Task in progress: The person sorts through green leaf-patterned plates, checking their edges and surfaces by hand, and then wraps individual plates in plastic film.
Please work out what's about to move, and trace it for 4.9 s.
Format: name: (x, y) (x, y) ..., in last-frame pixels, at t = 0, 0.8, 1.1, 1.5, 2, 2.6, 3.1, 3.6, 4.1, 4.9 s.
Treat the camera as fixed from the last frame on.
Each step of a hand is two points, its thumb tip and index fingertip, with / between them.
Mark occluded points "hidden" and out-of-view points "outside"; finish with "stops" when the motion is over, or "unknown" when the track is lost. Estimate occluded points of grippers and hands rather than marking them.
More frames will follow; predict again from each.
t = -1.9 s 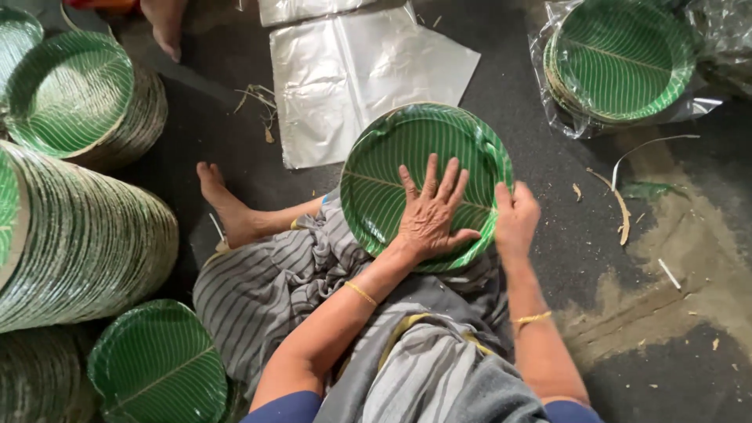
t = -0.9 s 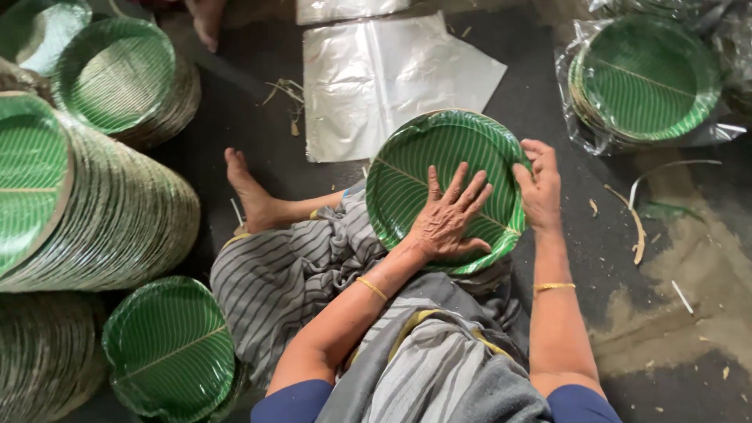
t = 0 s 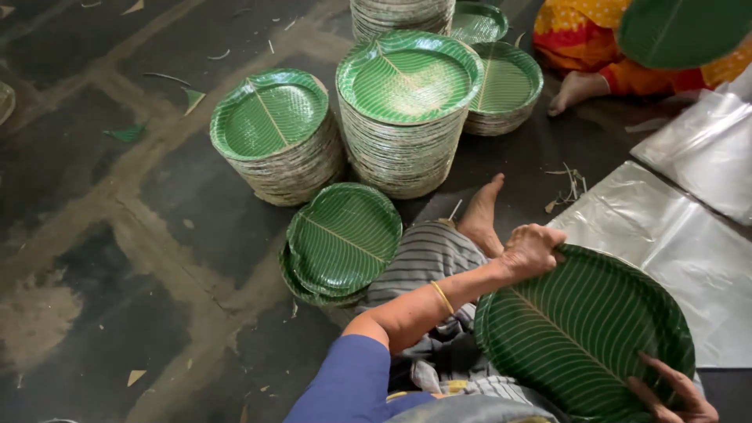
stack of green leaf-patterned plates: (584, 333) (584, 321) (586, 324) (584, 324) (584, 327) (574, 314) (582, 306) (592, 297) (606, 285) (603, 288)
bunch of green leaf-patterned plates: (409, 78) (350, 33) (421, 74) (379, 27) (372, 27) (403, 40) (593, 314) (572, 294) (534, 269) (526, 276)
left hand: (564, 260)/(555, 248) (404, 43)/(415, 17) (421, 136)/(414, 129) (364, 46)/(365, 40) (394, 85)/(402, 75) (391, 74)/(390, 64) (560, 381)/(572, 374) (549, 376)/(576, 354) (544, 298)/(556, 290) (550, 301)/(559, 290)
right hand: (645, 391)/(650, 368) (622, 370)/(633, 350) (626, 372)/(636, 354) (624, 374)/(634, 357) (623, 377)/(635, 360) (616, 360)/(626, 343) (637, 382)/(635, 373) (650, 346)/(638, 332) (582, 297)/(604, 266) (532, 325)/(593, 280)

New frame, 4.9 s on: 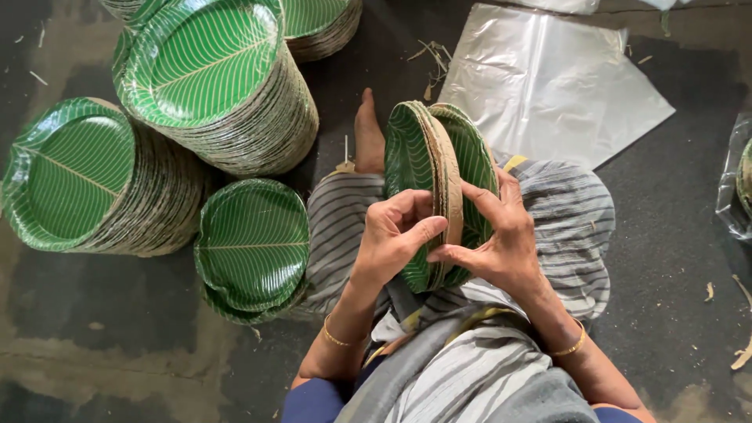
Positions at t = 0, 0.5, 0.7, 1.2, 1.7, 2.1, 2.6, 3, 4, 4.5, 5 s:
stack of green leaf-patterned plates: (472, 182) (472, 186) (473, 183) (469, 180) (511, 181) (475, 181) (478, 185) (510, 187) (583, 230) (573, 233) (609, 266)
bunch of green leaf-patterned plates: (423, 194) (424, 197) (425, 195) (423, 193) (445, 192) (425, 192) (427, 196) (451, 190) (585, 230) (574, 233) (611, 266)
left hand: (439, 220)/(443, 203) (438, 220)/(444, 205) (436, 218)/(446, 203) (442, 221)/(447, 207) (275, 217)/(275, 202) (441, 221)/(440, 195) (442, 227)/(447, 205) (307, 211)/(310, 193) (496, 207)/(511, 177) (509, 205)/(510, 188) (544, 223)/(546, 200)
right hand: (434, 254)/(461, 180) (434, 255)/(458, 184) (438, 244)/(456, 182) (450, 235)/(456, 180) (491, 216)/(495, 183) (463, 219)/(466, 184) (452, 236)/(460, 192) (487, 212)/(491, 188) (713, 245)/(692, 214) (641, 265)/(644, 247) (548, 240)/(609, 195)

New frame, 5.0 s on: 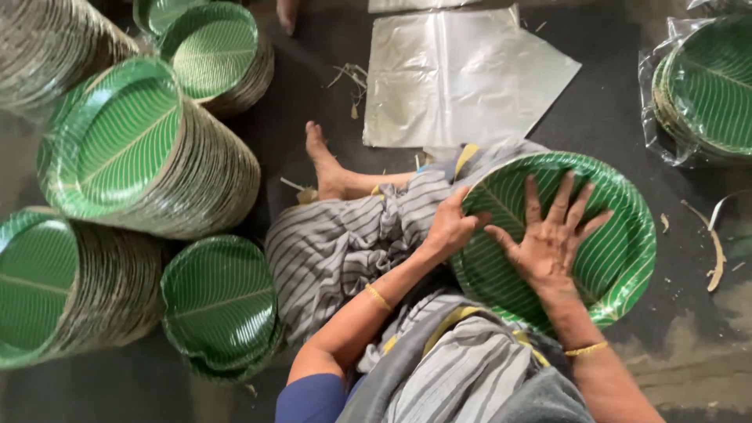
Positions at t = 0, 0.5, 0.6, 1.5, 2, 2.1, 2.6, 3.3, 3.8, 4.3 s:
stack of green leaf-patterned plates: (552, 241) (543, 241) (543, 239) (539, 237) stops
clear plastic bag: (444, 80) (444, 69) (444, 67) (434, 59) (482, 190) (473, 198) (471, 207) (472, 210) (468, 215) (464, 206)
left hand: (485, 215)/(481, 192) (469, 110)/(466, 116) (480, 117)/(472, 114) (397, 84)/(402, 71) (499, 253)/(501, 239) (497, 260)/(499, 245) (491, 286)/(495, 270) (484, 226)/(479, 227) (469, 219)/(462, 221) (234, 173)/(234, 169)
right hand: (490, 232)/(530, 176) (479, 225)/(522, 176) (480, 224)/(524, 175) (473, 220)/(509, 169) (557, 205)/(549, 202) (563, 211)/(558, 210) (547, 212)/(551, 212) (521, 221)/(520, 228) (519, 224)/(514, 234) (551, 226)/(548, 225)

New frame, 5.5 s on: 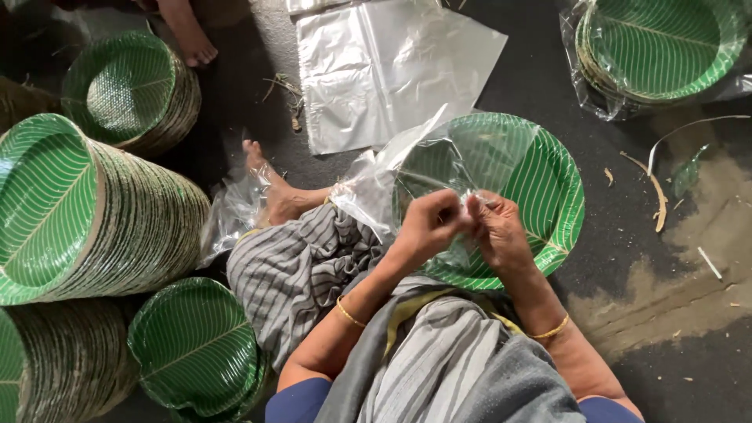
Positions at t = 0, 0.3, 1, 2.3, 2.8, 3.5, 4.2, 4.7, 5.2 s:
stack of green leaf-patterned plates: (489, 201) (489, 201) (489, 201) (481, 200) (479, 200) (501, 211) (516, 143) (663, 48) hidden
clear plastic bag: (429, 188) (419, 172) (432, 179) (474, 107) (462, 118) (494, 188) (518, 152) (651, 50) hidden
few green leaf-patterned plates: (35, 206) (35, 206) (35, 206) (35, 206) (35, 206) (35, 206) hidden hidden outside
left hand: (467, 220)/(453, 215) (332, 156)/(335, 160) (364, 173)/(379, 159) (409, 171)/(405, 158) (395, 164)/(389, 174) (424, 274)/(416, 267) (395, 161)/(387, 164) (363, 235)/(357, 239) (163, 184)/(140, 184)
right hand: (474, 200)/(473, 210) (503, 194)/(503, 207) (507, 176)/(490, 176) (550, 143)/(549, 125) (541, 124)/(521, 98) (598, 193)/(605, 186) (637, 186)/(632, 165) (690, 119)/(680, 110) (500, 157)/(492, 147)

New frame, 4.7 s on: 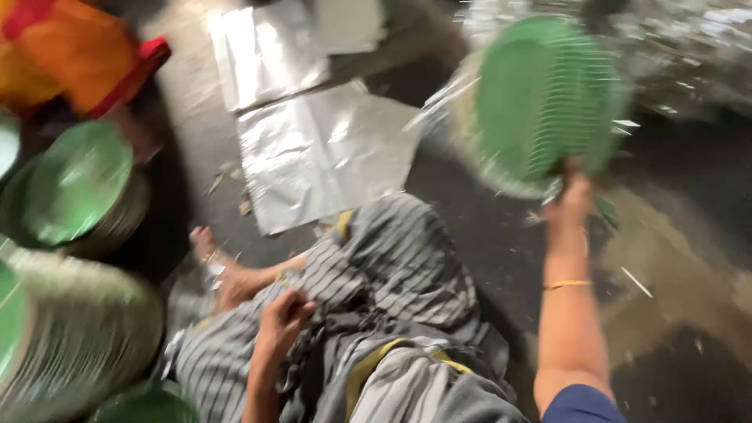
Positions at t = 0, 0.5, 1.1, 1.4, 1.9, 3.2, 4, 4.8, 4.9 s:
stack of green leaf-patterned plates: (543, 106) hidden hidden hidden hidden hidden (526, 83) stops
clear plastic bag: (535, 108) hidden hidden hidden hidden hidden (525, 88) stops
few green leaf-patterned plates: hidden outside outside (191, 381) (205, 371) (358, 201) (311, 218) (374, 221) (362, 215)
green leaf-patterned plate with bent rim: outside outside outside outside outside outside (328, 198) (384, 215) (371, 210)
left hand: (312, 305)/(306, 311) (86, 294)/(59, 298) (181, 339)/(193, 348) (293, 290)/(294, 283) (281, 307)/(286, 288) (209, 409)/(209, 404) (355, 292)/(352, 283) (419, 270)/(405, 210) (419, 238)/(390, 196)
right hand: (577, 161)/(569, 153) (437, 205)/(430, 196) (317, 253)/(281, 220) (270, 295)/(252, 249) (271, 295)/(252, 253) (438, 204)/(417, 192) (424, 200)/(413, 191) (439, 188)/(438, 183) (432, 206)/(440, 204)

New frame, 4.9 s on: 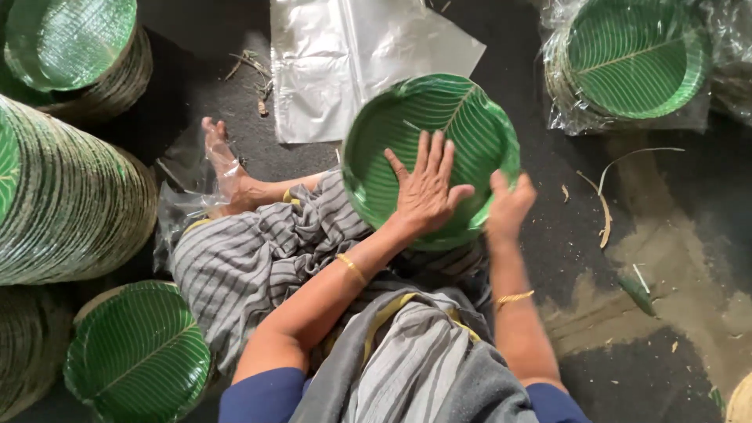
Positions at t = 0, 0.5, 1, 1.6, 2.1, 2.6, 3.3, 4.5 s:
few green leaf-patterned plates: (431, 162) (438, 168) (432, 183) (437, 207) (402, 182) (382, 190) (323, 240) (394, 202)
green leaf-patterned plate with bent rim: (431, 160) (439, 165) (433, 180) (422, 220) (380, 210) (355, 224) (259, 290) (365, 227)
left hand: (475, 202)/(456, 150) (471, 233)/(473, 167) (471, 236)/(471, 169) (416, 137)/(409, 130) (342, 151)/(332, 145) (286, 202)/(269, 193) (259, 221)/(232, 232) outside
right hand: (495, 172)/(502, 171) (503, 161)/(505, 173) (496, 150)/(494, 160) (494, 197)/(496, 191) (449, 125)/(446, 104) (438, 121)/(426, 109) (364, 206)/(346, 190) (441, 205)/(434, 188)

